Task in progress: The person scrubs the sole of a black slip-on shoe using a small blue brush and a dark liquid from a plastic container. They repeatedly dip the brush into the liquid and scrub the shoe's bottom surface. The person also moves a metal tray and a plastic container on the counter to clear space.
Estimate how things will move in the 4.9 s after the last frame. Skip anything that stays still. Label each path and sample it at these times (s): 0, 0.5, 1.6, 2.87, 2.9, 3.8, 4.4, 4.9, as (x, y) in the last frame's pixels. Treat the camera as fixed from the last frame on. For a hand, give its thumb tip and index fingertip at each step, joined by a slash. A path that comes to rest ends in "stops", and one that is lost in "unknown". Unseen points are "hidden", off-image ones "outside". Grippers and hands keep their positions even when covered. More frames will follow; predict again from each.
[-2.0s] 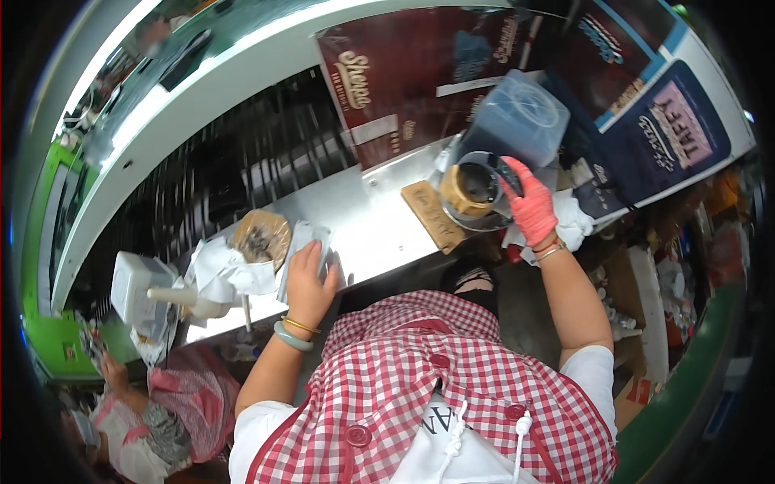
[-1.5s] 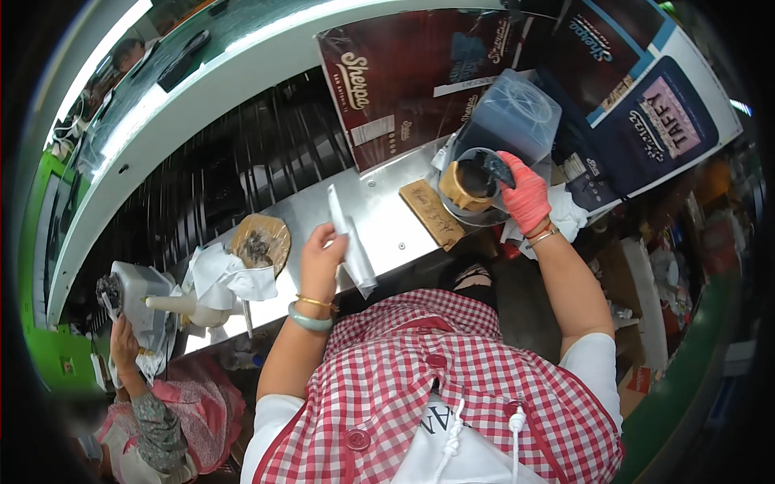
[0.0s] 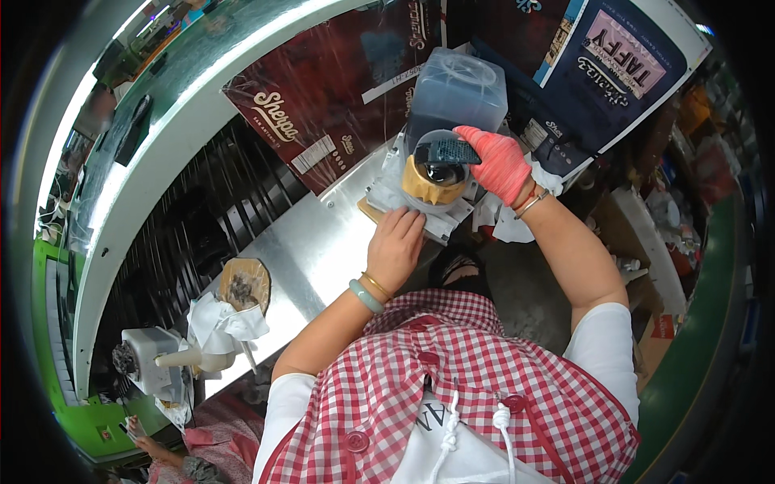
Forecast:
small dark blue brush: (451, 152) (494, 176) (498, 126) (529, 241) (526, 243) (496, 180) (497, 167) (537, 225)
left hand: (419, 237)/(422, 220) (376, 157)/(380, 146) (419, 81)/(430, 80) (346, 301)/(353, 292) (347, 305)/(354, 295) (409, 102)/(422, 104) (408, 95)/(422, 93) (369, 141)/(380, 135)
right hand: (464, 158)/(457, 127) (485, 165)/(484, 142) (488, 122)/(496, 105) (513, 235)/(512, 219) (507, 240)/(506, 224) (481, 165)/(492, 144) (483, 157)/(488, 134) (518, 206)/(516, 187)

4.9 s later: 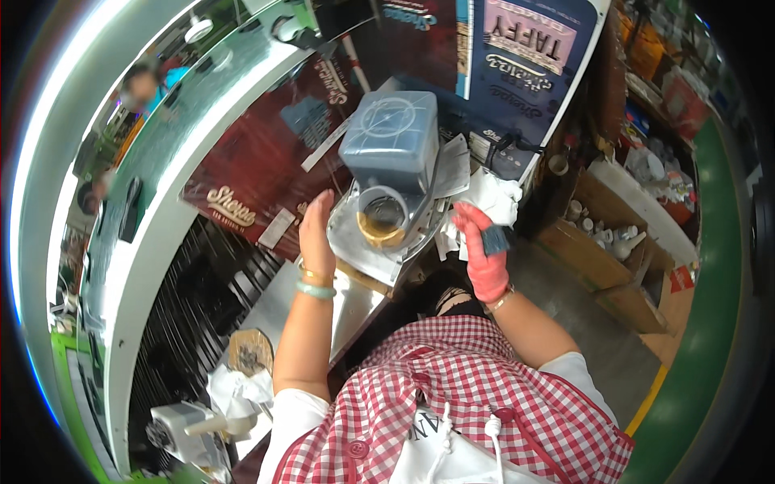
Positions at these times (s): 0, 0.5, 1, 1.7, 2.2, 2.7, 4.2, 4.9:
small dark blue brush: (494, 240) (442, 301) (412, 260) (405, 298) (381, 297) (363, 282) (369, 264) (371, 271)
crumpled white cloth: (240, 388) (240, 388) (240, 388) (228, 398) (249, 383) (258, 389) (230, 390) (230, 390)
left hand: (318, 204)/(330, 193) (358, 363)/(356, 352) (364, 379)/(363, 367) (272, 386)/(256, 380) (264, 359)/(238, 351) (255, 386)/(244, 378) (277, 390)/(250, 387) (290, 396)/(265, 388)
right hand: (469, 227)/(464, 209) (424, 303)/(418, 288) (415, 267)/(403, 248) (389, 307)/(387, 298) (364, 306)/(362, 302) (358, 300)/(359, 293) (365, 283)/(365, 267) (364, 285)/(367, 274)

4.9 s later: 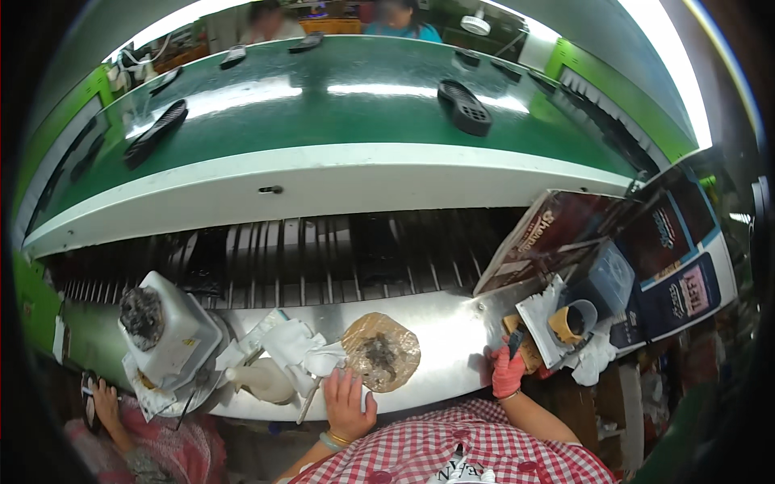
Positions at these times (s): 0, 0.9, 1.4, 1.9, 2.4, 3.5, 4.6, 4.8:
small dark blue brush: (513, 342) hidden hidden (503, 326) (497, 331) (499, 331) (504, 330) (504, 322)
crumpled white cloth: (303, 347) (303, 347) (303, 347) (303, 347) (303, 347) (290, 337) (292, 345) (292, 345)
long thin metal tool: (308, 401) (308, 401) (308, 401) (329, 396) (349, 391) (330, 381) (365, 344) (361, 350)
left hand: (367, 399)/(356, 378) (557, 387)/(599, 344) (358, 383)/(357, 374) (313, 384)/(311, 364) (334, 387)/(336, 366) (300, 360)/(300, 351) (351, 383)/(350, 368) (351, 385)/(345, 369)
right hand: (504, 349)/(502, 341) (494, 334)/(498, 322) (495, 330)/(487, 325) (496, 340)/(490, 332) (491, 344)/(488, 335) (493, 346)/(490, 337) (498, 342)/(495, 333) (499, 336)/(494, 330)

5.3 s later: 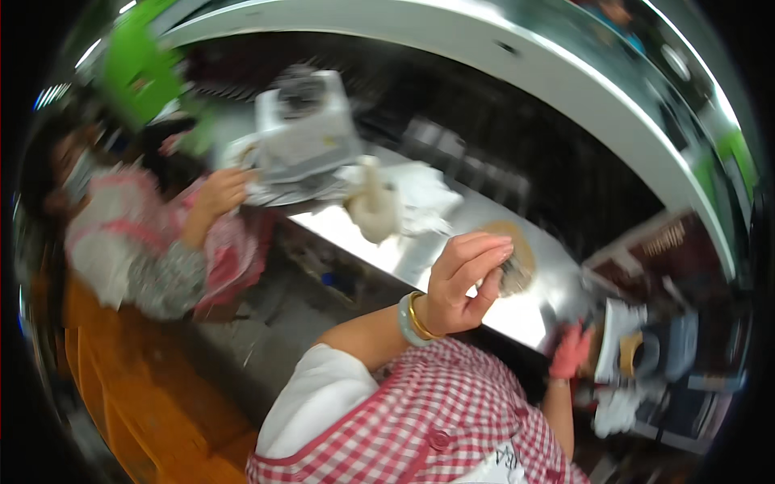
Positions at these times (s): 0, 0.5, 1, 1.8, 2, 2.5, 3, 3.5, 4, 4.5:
left hand: (492, 269)/(506, 248) (514, 344)/(529, 336) (514, 343)/(521, 340) (519, 347)/(530, 337) (518, 347)/(521, 342) (506, 358)/(504, 351) (398, 316)/(388, 318) (398, 312)/(403, 299) (461, 344)/(476, 334) (447, 269)/(442, 240)
right hand: (576, 327)/(575, 319) (572, 325)/(573, 318) (568, 324)/(574, 319) (571, 327)/(573, 319) (572, 325)/(574, 316) (579, 322)/(579, 313) (586, 311)/(583, 303) (584, 312)/(579, 307) stops

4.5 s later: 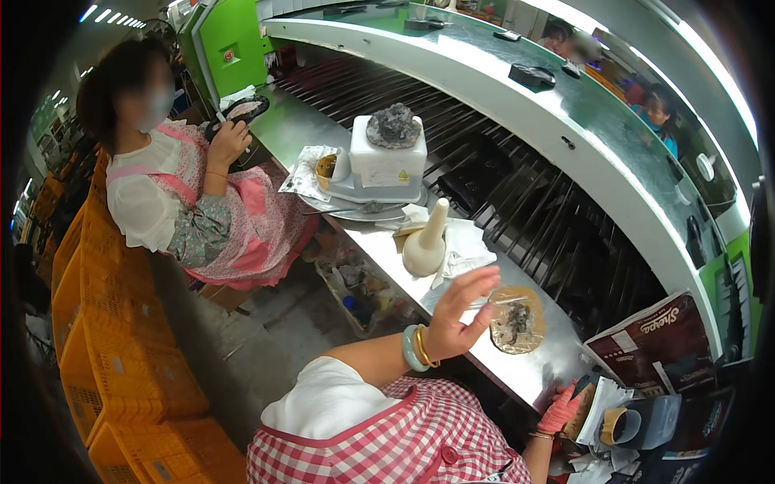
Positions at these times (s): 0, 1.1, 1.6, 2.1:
small dark blue brush: (579, 387) (567, 375) (570, 378) (578, 388)
black shoe sole: (695, 241) (710, 255) (693, 231) (620, 320)
left hand: (488, 305)/(495, 278) (715, 275)/(717, 243) (696, 247)/(690, 225) (577, 374)/(601, 337)
right hand: (572, 387)/(574, 380) (559, 387)/(565, 382) (556, 392)/(572, 384) (561, 400)/(580, 394)

